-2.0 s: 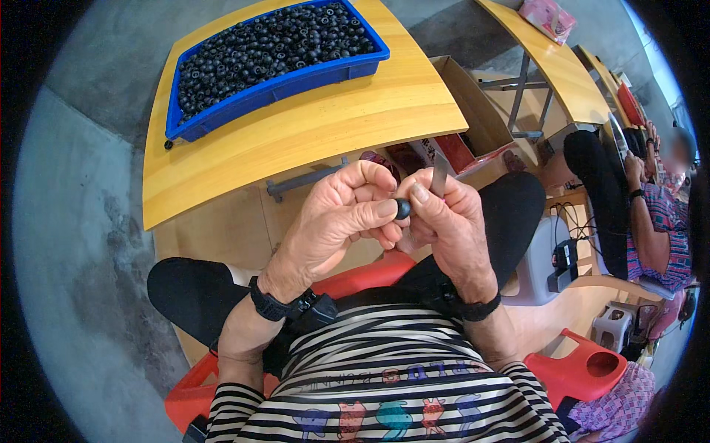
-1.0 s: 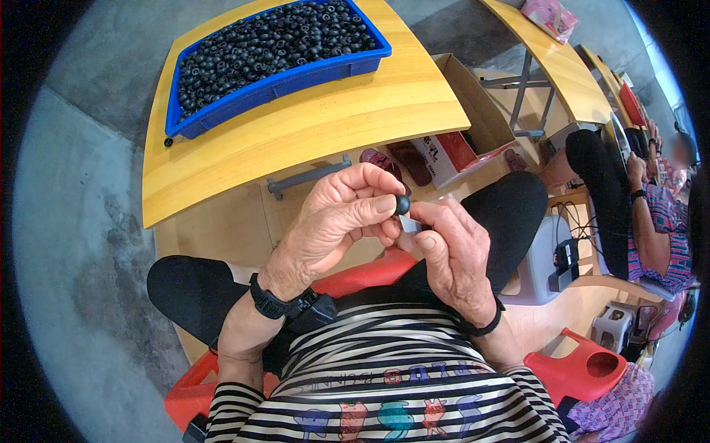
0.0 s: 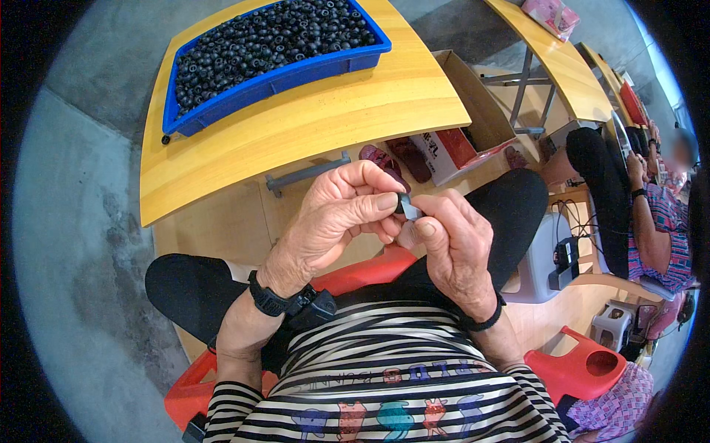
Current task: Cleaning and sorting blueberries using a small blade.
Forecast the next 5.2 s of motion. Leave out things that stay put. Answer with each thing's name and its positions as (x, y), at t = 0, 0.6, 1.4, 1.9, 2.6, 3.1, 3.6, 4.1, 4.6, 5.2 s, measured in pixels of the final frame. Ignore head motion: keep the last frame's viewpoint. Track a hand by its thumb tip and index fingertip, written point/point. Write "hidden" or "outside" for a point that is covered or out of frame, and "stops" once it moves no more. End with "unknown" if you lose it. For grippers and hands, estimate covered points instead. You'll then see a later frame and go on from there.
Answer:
small blade with pink handle: (413, 212) (410, 205) (431, 200) (438, 198) (498, 146) (499, 146) (472, 123) (422, 155) (433, 155) (388, 191)
dark round berry: (402, 203) (400, 201) (404, 205) (405, 212) (483, 136) hidden hidden hidden hidden hidden
dark round berry: hidden hidden hidden hidden hidden hidden (354, 97) (367, 160) (359, 164) (364, 170)
left hand: (388, 194)/(396, 190) (387, 197)/(395, 192) (393, 198)/(396, 176) (398, 205)/(401, 181) (351, 80)/(348, 77) (332, 52)/(324, 53) (335, 85)/(352, 83) (348, 151)/(357, 149) (339, 156)/(346, 150) (345, 163)/(356, 156)
right hand: (412, 219)/(417, 207) (413, 209)/(417, 209) (398, 221)/(398, 195) (409, 213)/(403, 204) (496, 131)/(482, 132) (503, 119)/(495, 118) (435, 138)/(432, 108) (370, 175)/(373, 148) (392, 171)/(386, 153) (384, 203)/(394, 182)

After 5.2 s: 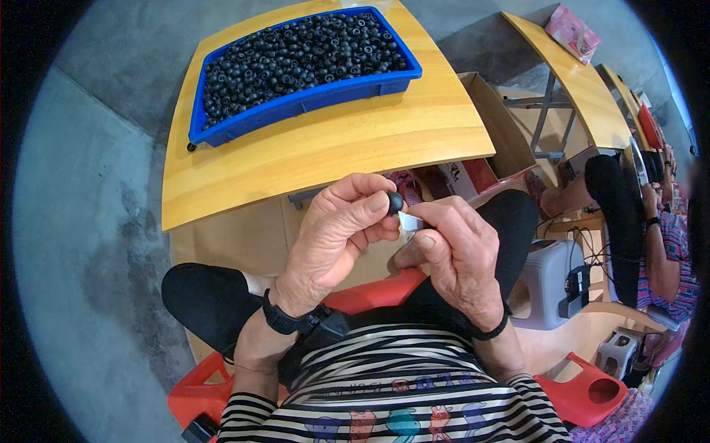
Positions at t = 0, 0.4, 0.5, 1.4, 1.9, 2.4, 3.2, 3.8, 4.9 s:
small blade with pink handle: (415, 224) (412, 226) (410, 226) (411, 227) (411, 225) (439, 215) (444, 230) (453, 231) (450, 206)
dark round berry: (394, 203) (396, 208) (396, 208) (401, 213) (400, 214) (406, 218) (411, 221) (417, 225) (420, 226)
left hand: (376, 196)/(386, 188) (379, 200)/(390, 193) (376, 200)/(391, 193) (382, 200)/(394, 199) (385, 205)/(395, 201) (393, 210)/(397, 208) (398, 215)/(400, 202) (401, 212)/(411, 220) (408, 224)/(416, 213)
right hand: (410, 235)/(420, 216) (406, 238)/(418, 218) (406, 238)/(419, 219) (409, 236)/(427, 230) (411, 231)/(427, 232) (445, 204)/(435, 203) (412, 230)/(417, 217) (421, 236)/(419, 210) (429, 208)/(416, 206)

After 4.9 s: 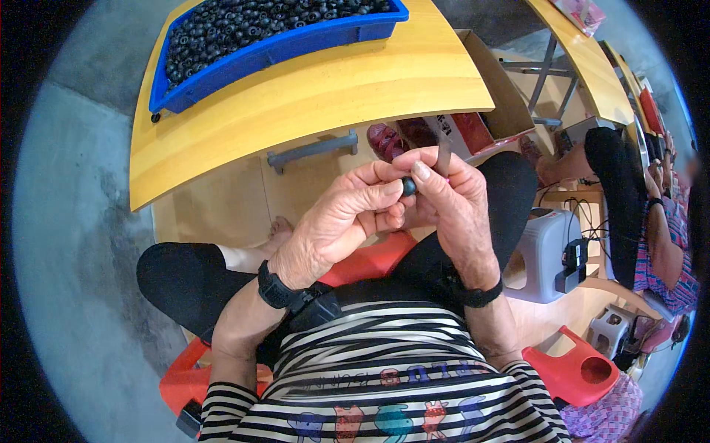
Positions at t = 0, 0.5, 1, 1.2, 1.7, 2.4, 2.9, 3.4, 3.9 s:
small blade with pink handle: (443, 164) (444, 168) (440, 169) (438, 170) (435, 167) (435, 166) (437, 166) (439, 173) (438, 178)
right hand: (417, 166)/(401, 163) (422, 169)/(406, 170) (420, 171)/(405, 170) (420, 171)/(404, 171) (417, 171)/(402, 169) (419, 169)/(404, 171) (419, 170)/(404, 172) (422, 176)/(405, 174) (414, 184)/(399, 178)

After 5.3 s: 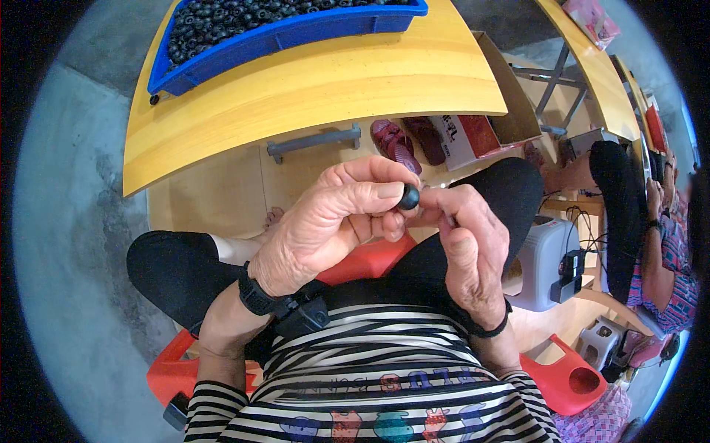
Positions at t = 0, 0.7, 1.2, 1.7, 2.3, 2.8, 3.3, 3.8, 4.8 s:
small blade with pink handle: (449, 218) (428, 220) (428, 216) (425, 192) (444, 198) (448, 177) (513, 156) (509, 144) (513, 178)
dark round berry: (408, 197) (412, 197) (412, 197) (411, 210) (414, 192) (416, 184) (496, 143) hidden hidden
left hand: (388, 186)/(404, 179) (389, 185)/(404, 174) (392, 183)/(400, 180) (391, 193)/(398, 187) (395, 186)/(397, 179) (404, 180)/(405, 174) (252, 20)/(251, 11) (283, 24)/(280, 21) (260, 33)/(281, 19)
right hand: (449, 235)/(428, 200) (409, 236)/(426, 198) (410, 230)/(425, 197) (427, 200)/(432, 185) (411, 200)/(415, 189) (424, 184)/(418, 180) (509, 141)/(497, 141) (522, 115)/(510, 111) (483, 189)/(469, 167)

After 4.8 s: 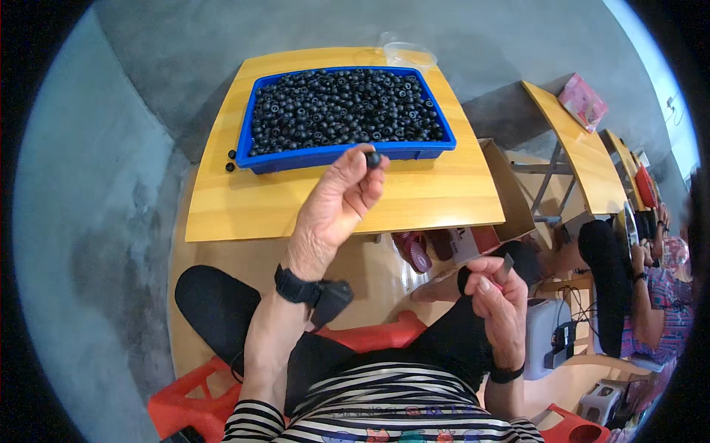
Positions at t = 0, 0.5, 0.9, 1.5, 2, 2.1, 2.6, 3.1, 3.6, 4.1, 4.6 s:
small blade with pink handle: (503, 271) (477, 226) (468, 233) (468, 277) (433, 274) (432, 274) (432, 267) (436, 249) (463, 258) (457, 248) (455, 274)
dark round berry: (373, 159) (412, 218) (420, 235) (413, 245) (420, 252) (421, 252) (420, 253) (425, 266) (420, 254) (424, 264) (428, 259)
left hand: (353, 160)/(365, 150) (390, 211)/(403, 200) (405, 235)/(409, 219) (398, 243)/(407, 225) (401, 248)/(411, 231) (403, 249)/(412, 233) (404, 249)/(414, 235) (411, 262)/(414, 250) (407, 252)/(410, 236) (412, 259)/(412, 246) (414, 254)/(419, 238)
right hand: (483, 280)/(475, 266) (425, 245)/(438, 207) (418, 247)/(425, 230) (456, 292)/(446, 249) (430, 283)/(438, 263) (427, 284)/(437, 264) (427, 277)/(437, 261) (440, 255)/(444, 252) (430, 270)/(439, 242) (435, 259)/(429, 260) (447, 289)/(444, 257)

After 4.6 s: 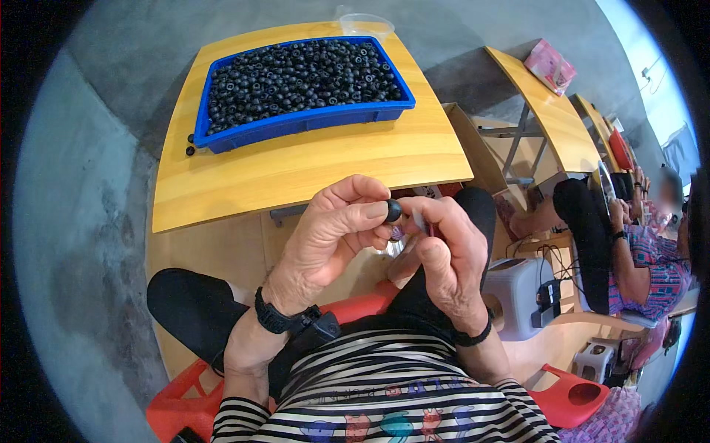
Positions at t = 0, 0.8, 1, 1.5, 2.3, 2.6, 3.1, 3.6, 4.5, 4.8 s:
small blade with pink handle: (423, 224) (406, 229) (406, 228) (404, 228) (404, 230) (404, 229) (427, 211) (439, 215) (501, 163) (503, 178)
dark round berry: (392, 210) (394, 211) (393, 213) (393, 215) (390, 213) (392, 214) (395, 210) (413, 234) (487, 148) hidden
left hand: (375, 206)/(380, 190) (378, 207)/(385, 194) (377, 209)/(384, 195) (378, 211)/(382, 201) (374, 208)/(380, 199) (377, 208)/(381, 199) (382, 213)/(387, 197) (402, 229)/(405, 208) (320, 101)/(312, 97) (320, 89)/(313, 92)

